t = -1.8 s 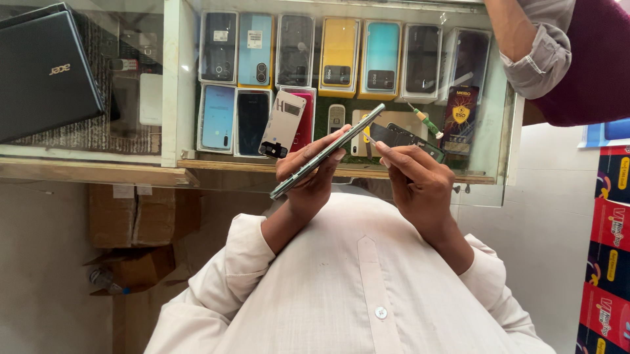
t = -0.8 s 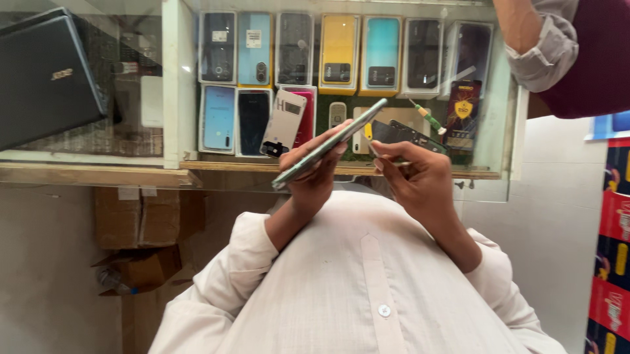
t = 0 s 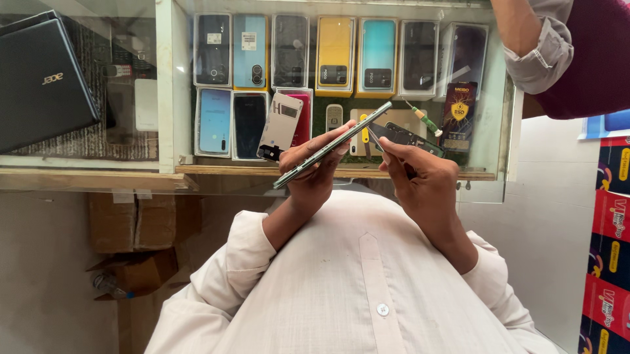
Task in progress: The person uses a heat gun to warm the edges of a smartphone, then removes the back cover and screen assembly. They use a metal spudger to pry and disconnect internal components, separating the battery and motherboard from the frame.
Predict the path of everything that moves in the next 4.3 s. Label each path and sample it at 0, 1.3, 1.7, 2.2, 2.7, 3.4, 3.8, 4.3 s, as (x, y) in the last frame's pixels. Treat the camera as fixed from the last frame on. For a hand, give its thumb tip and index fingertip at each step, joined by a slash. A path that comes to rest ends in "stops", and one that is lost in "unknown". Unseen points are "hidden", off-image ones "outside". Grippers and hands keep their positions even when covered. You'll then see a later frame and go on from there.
right hand: (386, 154)/(383, 138) (383, 150)/(379, 143) (389, 150)/(384, 131) (382, 152)/(371, 144) (384, 152)/(378, 137) (393, 148)/(387, 136) (389, 148)/(386, 138) (380, 156)/(384, 144)

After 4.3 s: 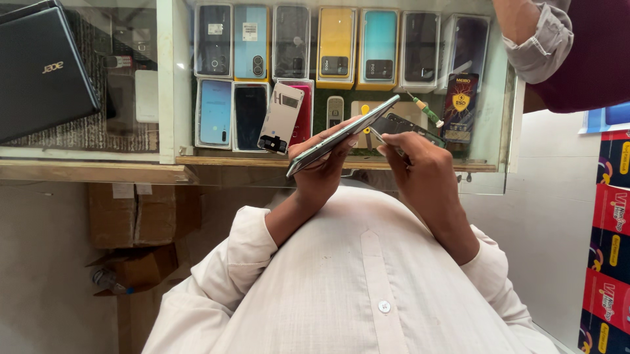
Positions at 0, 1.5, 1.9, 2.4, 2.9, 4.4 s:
right hand: (382, 146)/(385, 135) (378, 141)/(373, 161) (390, 139)/(378, 152) (383, 143)/(385, 147) (387, 146)/(388, 139) (382, 140)/(391, 137)

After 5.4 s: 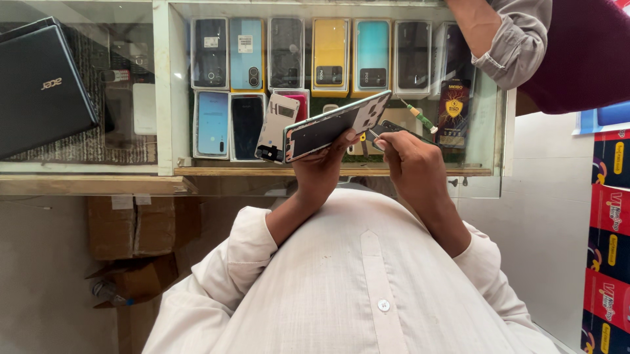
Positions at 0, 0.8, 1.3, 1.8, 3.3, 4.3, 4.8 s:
phone mid-frame, silver with black panel: (336, 127) (336, 128) (339, 131) (326, 121) (338, 156) (312, 161) (307, 158)
metal tweezers: (384, 144) (385, 147) (382, 146) (377, 151) (435, 157) (420, 171) (405, 179)
left hand: (350, 139)/(346, 126) (350, 139)/(346, 127) (352, 141)/(350, 130) (343, 129)/(337, 116) (338, 167)/(337, 159) (311, 171)/(307, 174) (306, 171)/(300, 170)
right hand: (380, 141)/(381, 139) (376, 145)/(384, 142) (377, 145)/(377, 144) (373, 147)/(369, 146) (432, 149)/(424, 146) (408, 165)/(408, 164) (394, 169)/(394, 175)

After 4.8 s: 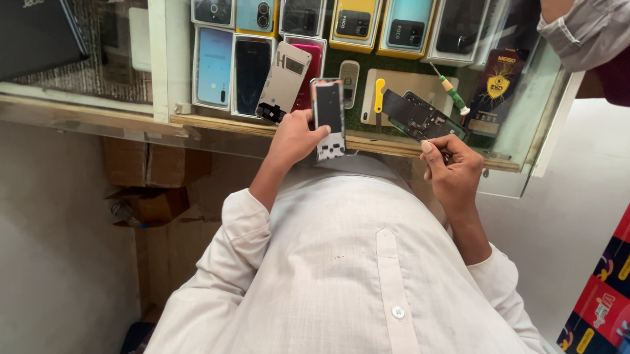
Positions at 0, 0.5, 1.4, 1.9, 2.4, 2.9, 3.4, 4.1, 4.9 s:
phone mid-frame, silver with black panel: (329, 119) (324, 110) (340, 92) stops
metal tweezers: (436, 154) (438, 139) (408, 164) (390, 172) (396, 155) (400, 137) (427, 128) (469, 124) (435, 151)
beige-backed screen assembly with black flex cable: (283, 83) (283, 83) (283, 83) (283, 83) (283, 83) (283, 83) (283, 83) (283, 83) (308, 46)
left hand: (326, 129)/(319, 126) (310, 116)/(303, 114) (398, 169)/(383, 188) (383, 174)/(371, 180) (386, 162)/(370, 169) (389, 142)/(366, 166) (414, 133)/(401, 165) (304, 94)/(319, 79) (315, 90)/(287, 63)
right hand: (426, 142)/(424, 147) (427, 130)/(430, 129) (430, 153)/(427, 159) (415, 171)/(413, 167) (426, 150)/(425, 148) (486, 128)/(491, 126) (446, 138)/(445, 132) (471, 102)/(448, 107) (419, 141)/(416, 138)

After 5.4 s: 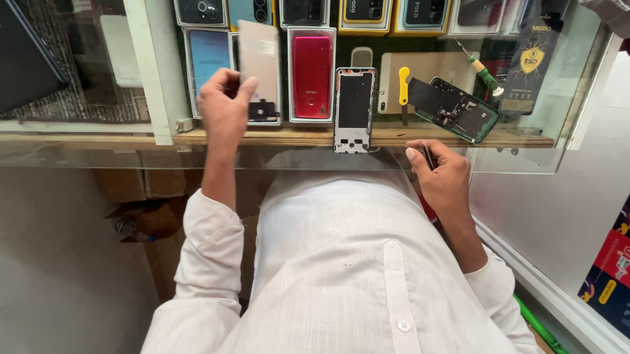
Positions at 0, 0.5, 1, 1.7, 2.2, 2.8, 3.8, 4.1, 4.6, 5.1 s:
phone mid-frame, silver with black panel: (353, 110) (353, 110) (353, 110) (353, 110) (353, 110) (346, 104) (385, 116) (385, 119) (388, 117) (376, 120)
metal tweezers: (429, 157) (399, 100) (427, 100) (492, 109) (488, 75) (376, 116) (457, 147) (460, 144) (463, 144) (450, 143)
left hand: (254, 79)/(247, 84) (239, 84)/(226, 71) (312, 89)/(310, 84) (339, 93)/(335, 83) (333, 103)/(326, 90) (351, 115)/(311, 83) (366, 112)/(363, 94) (367, 113)/(362, 95) (368, 112)/(366, 93) (376, 109)/(372, 97)
right hand: (411, 151)/(412, 146) (386, 105)/(389, 88) (410, 95)/(415, 95) (476, 100)/(475, 94) (469, 64)/(473, 58) (359, 124)/(364, 105) (434, 142)/(423, 139) (440, 142)/(426, 142) (439, 147)/(428, 141) (418, 147)/(413, 144)

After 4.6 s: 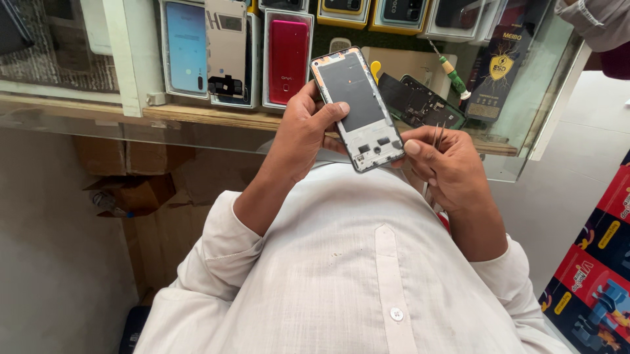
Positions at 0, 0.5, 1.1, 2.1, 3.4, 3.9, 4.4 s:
phone mid-frame, silver with black panel: (357, 109) (348, 112) (325, 96) (318, 84) (317, 76) stops
metal tweezers: (435, 146) (423, 143) (406, 120) (394, 123) (386, 122) (370, 135) (371, 134)
left hand: (344, 104)/(346, 86) (353, 102)/(353, 91) (331, 91)/(332, 90) (326, 79)/(320, 83) (333, 69)/(325, 66) stops
right hand: (412, 145)/(403, 139) (393, 144)/(388, 141) (407, 119)/(402, 95) (375, 118)/(375, 106) (374, 111)/(377, 104) (358, 123)/(363, 120) (360, 120)/(365, 121)

